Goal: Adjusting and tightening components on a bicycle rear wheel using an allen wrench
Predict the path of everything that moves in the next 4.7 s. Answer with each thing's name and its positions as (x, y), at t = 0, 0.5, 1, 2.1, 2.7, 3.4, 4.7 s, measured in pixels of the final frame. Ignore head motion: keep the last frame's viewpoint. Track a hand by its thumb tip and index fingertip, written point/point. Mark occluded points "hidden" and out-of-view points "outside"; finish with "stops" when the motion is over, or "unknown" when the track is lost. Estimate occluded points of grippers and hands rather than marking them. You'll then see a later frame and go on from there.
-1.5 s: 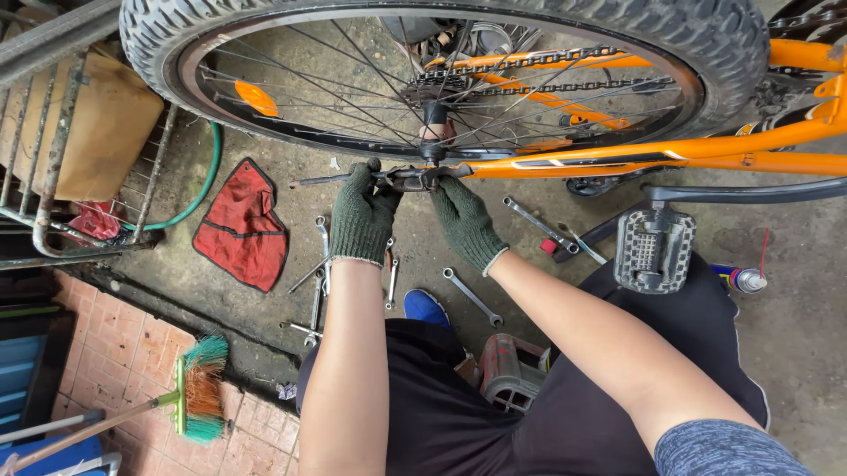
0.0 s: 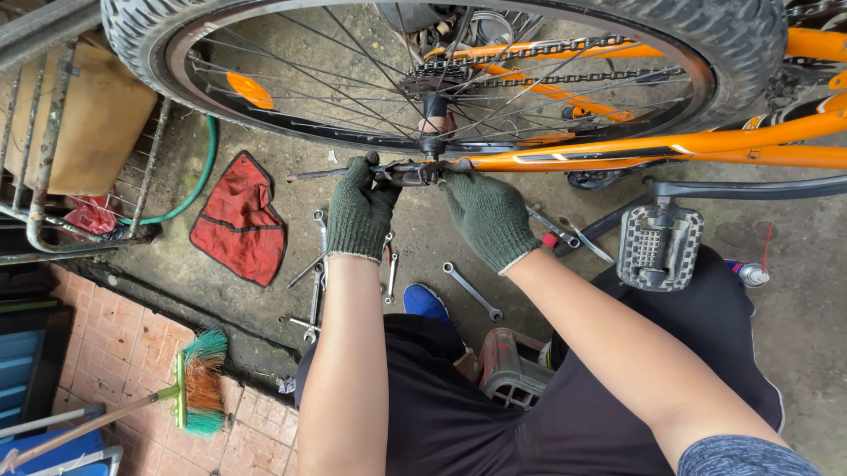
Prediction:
right hand: (452, 198)/(453, 189) (435, 180)/(432, 169) (441, 184)/(435, 173) (439, 181)/(435, 173) (442, 187)/(442, 178) (438, 188)/(441, 181) (435, 198)/(436, 184)

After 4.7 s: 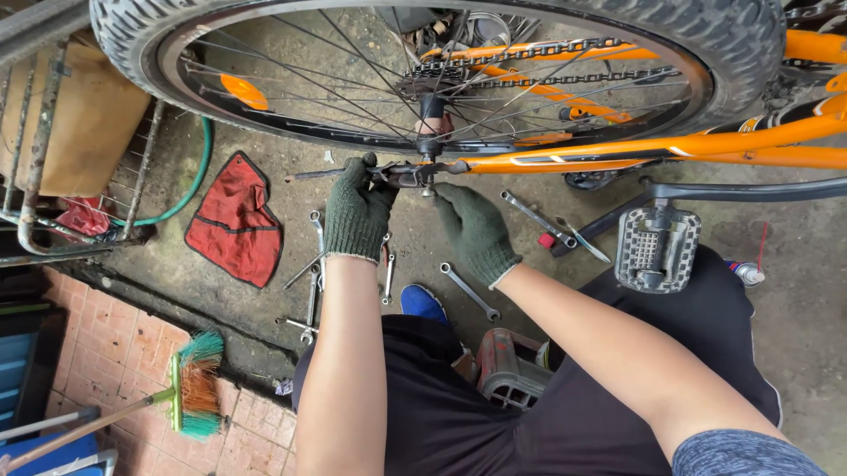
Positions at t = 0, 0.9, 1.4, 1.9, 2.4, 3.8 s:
left hand: (363, 160)/(371, 158) (360, 159)/(366, 157) (371, 152)/(368, 154) (372, 156)/(366, 157) (368, 156)/(368, 159) (393, 182)/(385, 159)
right hand: (434, 201)/(435, 187) (434, 186)/(440, 181) (439, 185)/(440, 178) (445, 172)/(439, 165) (431, 182)/(432, 177) (434, 187)/(428, 176)

